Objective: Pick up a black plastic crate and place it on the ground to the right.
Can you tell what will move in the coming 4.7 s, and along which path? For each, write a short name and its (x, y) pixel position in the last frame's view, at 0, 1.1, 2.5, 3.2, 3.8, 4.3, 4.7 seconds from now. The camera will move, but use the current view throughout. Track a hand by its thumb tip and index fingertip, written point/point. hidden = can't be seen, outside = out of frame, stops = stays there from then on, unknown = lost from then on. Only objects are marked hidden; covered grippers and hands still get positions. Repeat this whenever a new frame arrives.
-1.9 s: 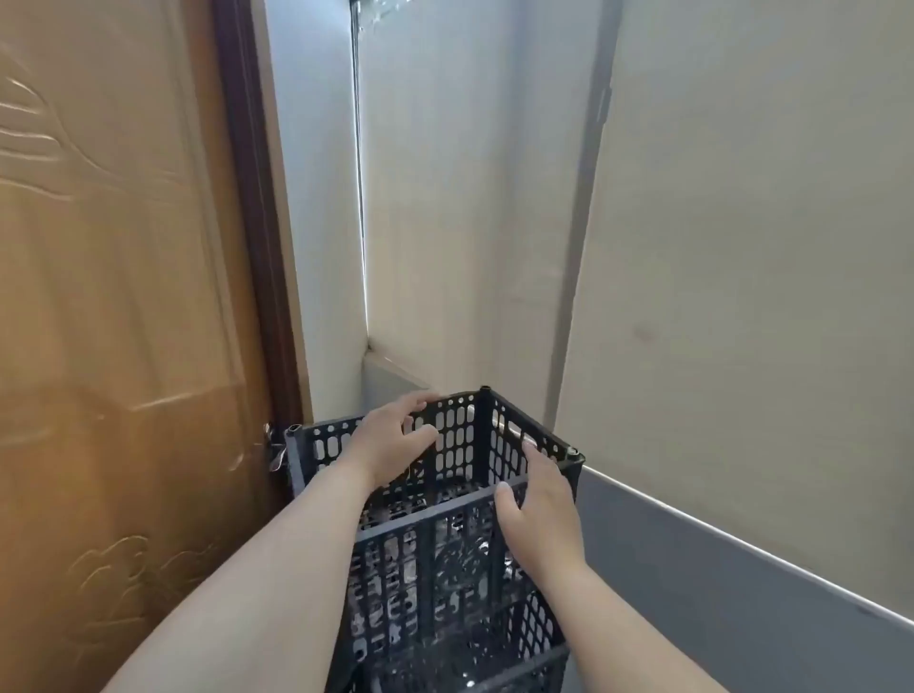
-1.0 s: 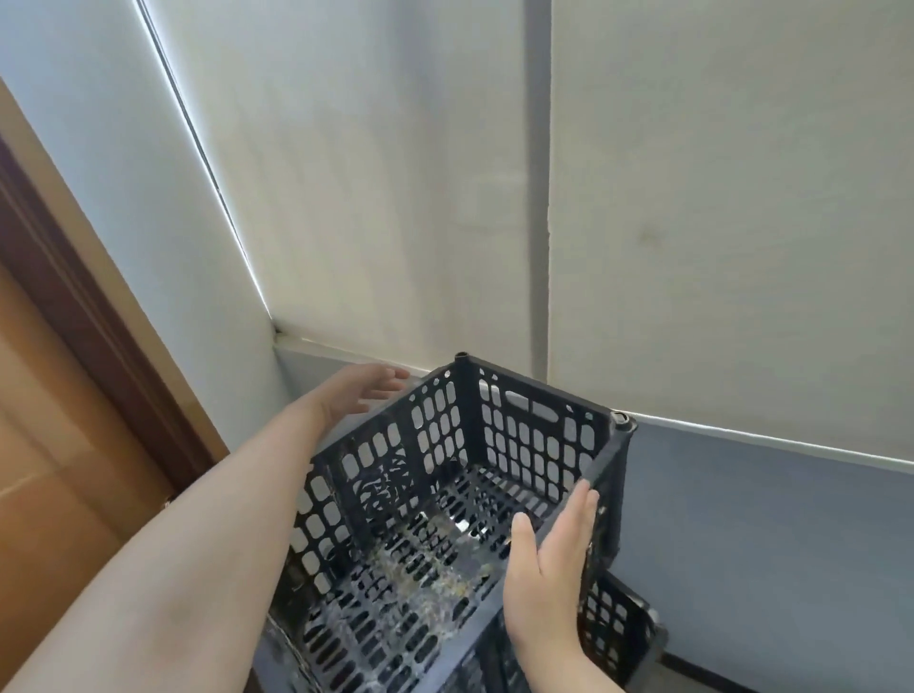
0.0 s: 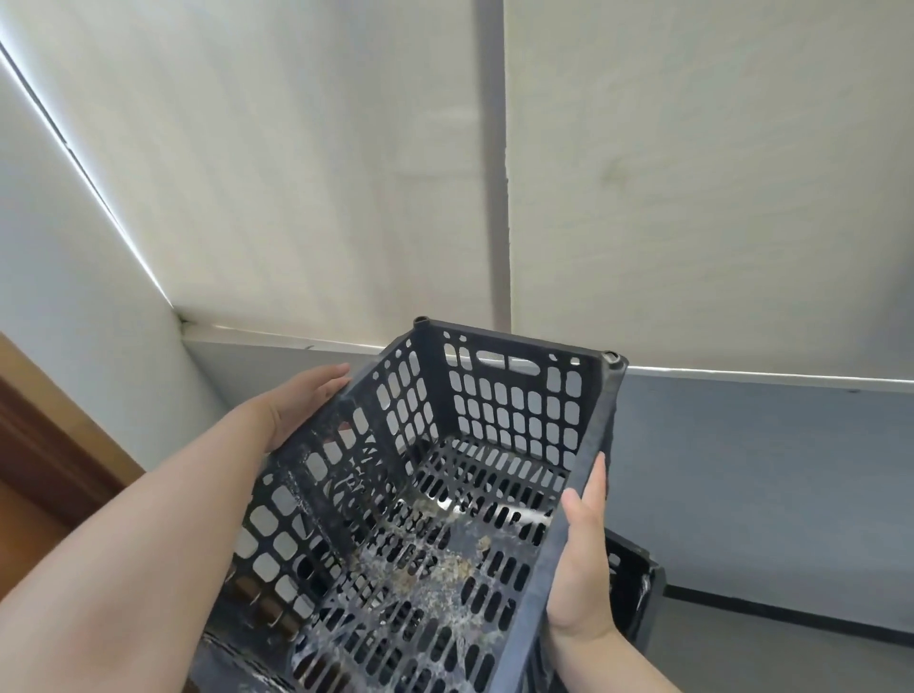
black plastic crate with corner sockets: (428, 522) (657, 460) outside outside outside outside outside
left hand: (353, 362)/(357, 386) (454, 300)/(459, 292) outside outside outside outside (883, 665)/(822, 622)
right hand: (564, 486)/(595, 439) (910, 250)/(881, 252) unknown

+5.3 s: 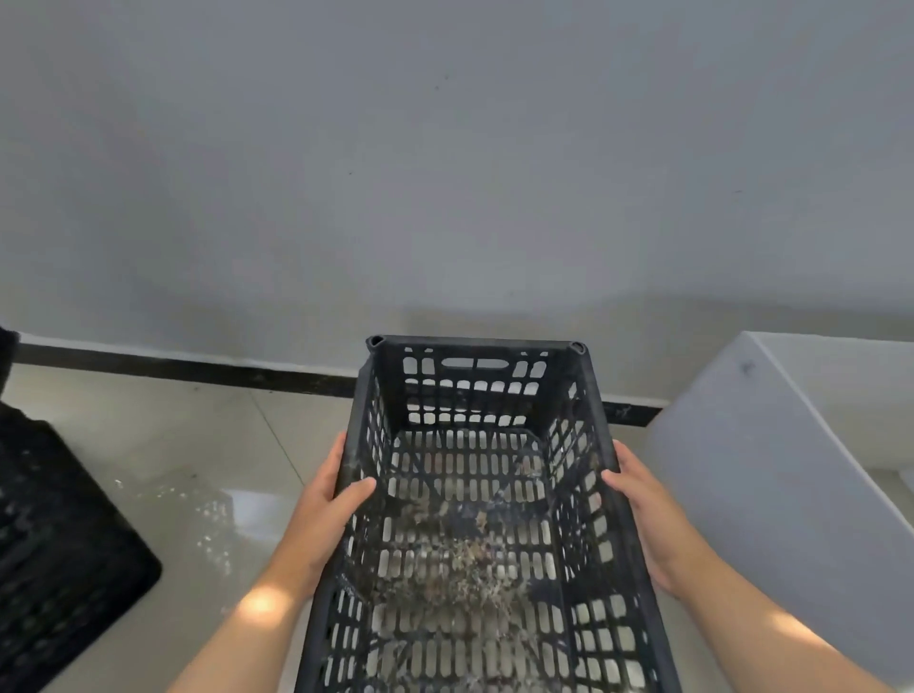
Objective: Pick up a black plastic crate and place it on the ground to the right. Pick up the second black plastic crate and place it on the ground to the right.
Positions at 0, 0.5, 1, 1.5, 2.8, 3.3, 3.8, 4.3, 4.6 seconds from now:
black plastic crate with corner sockets: (474, 532) (470, 524) (467, 506) (473, 512) hidden hidden hidden hidden hidden
left hand: (374, 477)/(361, 429) (375, 464)/(373, 421) (372, 437)/(361, 396) (377, 433)/(374, 405) unknown
right hand: (602, 476)/(584, 444) (594, 487)/(577, 443) (584, 460)/(576, 423) (580, 448)/(596, 418) unknown

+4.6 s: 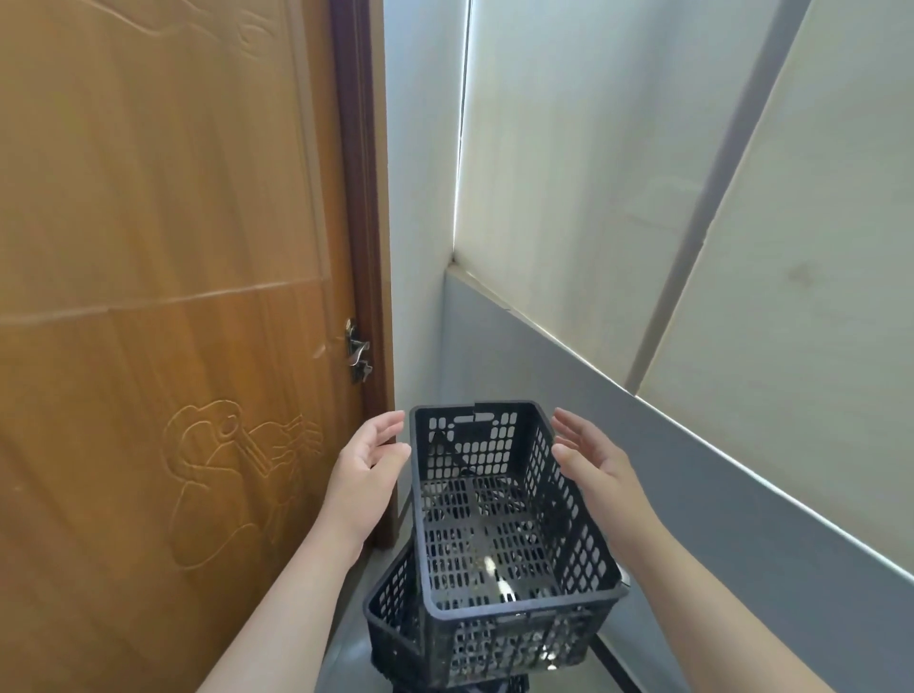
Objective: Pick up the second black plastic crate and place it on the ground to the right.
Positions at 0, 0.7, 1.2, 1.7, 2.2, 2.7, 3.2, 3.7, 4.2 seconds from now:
black plastic crate with cracked rim: (503, 540) (503, 540) (503, 540) (492, 520) (489, 505) (492, 451) (499, 381) (525, 369) (581, 431)
left hand: (404, 436)/(405, 408) (445, 418)/(443, 399) (427, 460)/(425, 444) (412, 476)/(411, 474) (416, 453)/(429, 456) (420, 385)/(439, 398) (430, 321)/(439, 315) (424, 297)/(446, 306) (495, 323)/(522, 338)
right hand: (556, 442)/(553, 406) (572, 421)/(566, 402) (574, 450)/(572, 433) (564, 475)/(558, 460) (564, 464)/(551, 452) (579, 416)/(563, 405) (597, 341)/(573, 355) (636, 334)/(623, 328) (762, 409)/(721, 399)

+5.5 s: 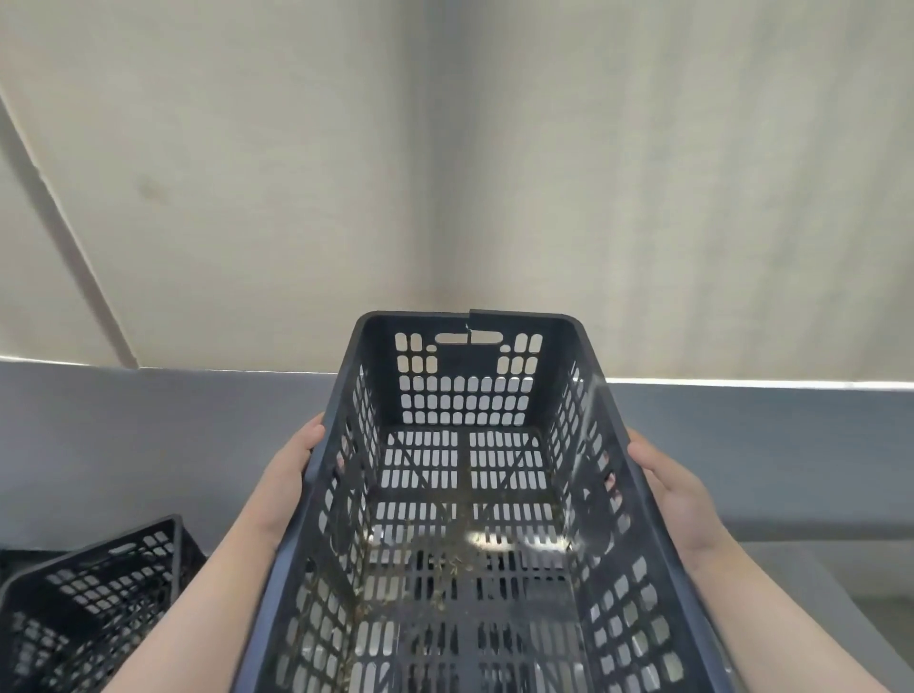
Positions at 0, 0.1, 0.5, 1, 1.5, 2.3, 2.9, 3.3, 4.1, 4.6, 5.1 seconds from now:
black plastic crate with cracked rim: (468, 514) (470, 508) (436, 504) (450, 528) (480, 543) (473, 571) (468, 572) (464, 575) (463, 577) (451, 578) (451, 578)
left hand: (324, 423)/(358, 422) (333, 427)/(364, 426) (337, 455)/(359, 444) (362, 503)/(373, 493) (396, 540)/(401, 520) (409, 575)/(409, 552) (405, 570)/(410, 554) (405, 574)/(406, 549) (406, 570)/(404, 549) (405, 553)/(395, 530) (390, 500)/(392, 475)
right hand: (628, 445)/(593, 425) (627, 449)/(596, 428) (584, 489)/(566, 461) (562, 533)/(554, 504) (564, 561)/(557, 530) (542, 588)/(543, 563) (536, 581)/(532, 563) (535, 588)/(530, 570) (533, 584)/(528, 565) (532, 563)/(537, 541) (507, 502)/(510, 477)

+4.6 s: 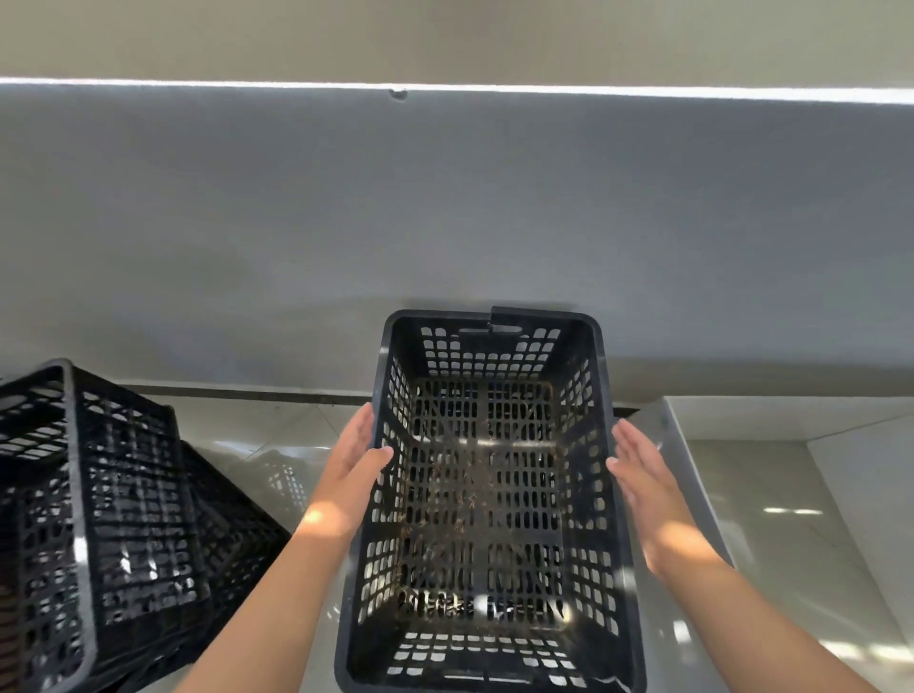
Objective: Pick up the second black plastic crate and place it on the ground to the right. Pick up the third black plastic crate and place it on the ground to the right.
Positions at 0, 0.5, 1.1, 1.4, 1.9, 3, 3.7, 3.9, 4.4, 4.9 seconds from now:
left hand: (385, 443)/(369, 400) (298, 405)/(309, 332) unknown
right hand: (608, 457)/(615, 416) (619, 406)/(618, 335) unknown

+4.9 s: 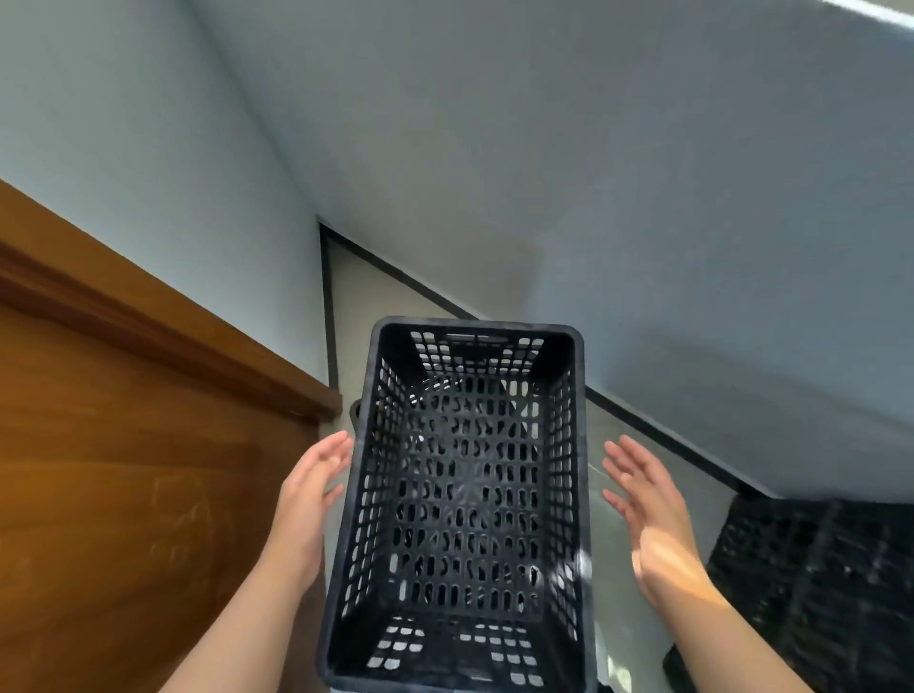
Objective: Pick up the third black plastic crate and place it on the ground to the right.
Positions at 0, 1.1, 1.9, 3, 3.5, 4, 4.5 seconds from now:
black plastic crate with rounded rim: (466, 500) (473, 496) (505, 445) hidden hidden hidden hidden
left hand: (333, 455)/(350, 434) (375, 446)/(385, 448) (249, 388)/(342, 390) unknown
right hand: (620, 475)/(618, 441) (567, 487)/(570, 445) (755, 493)/(723, 409) unknown

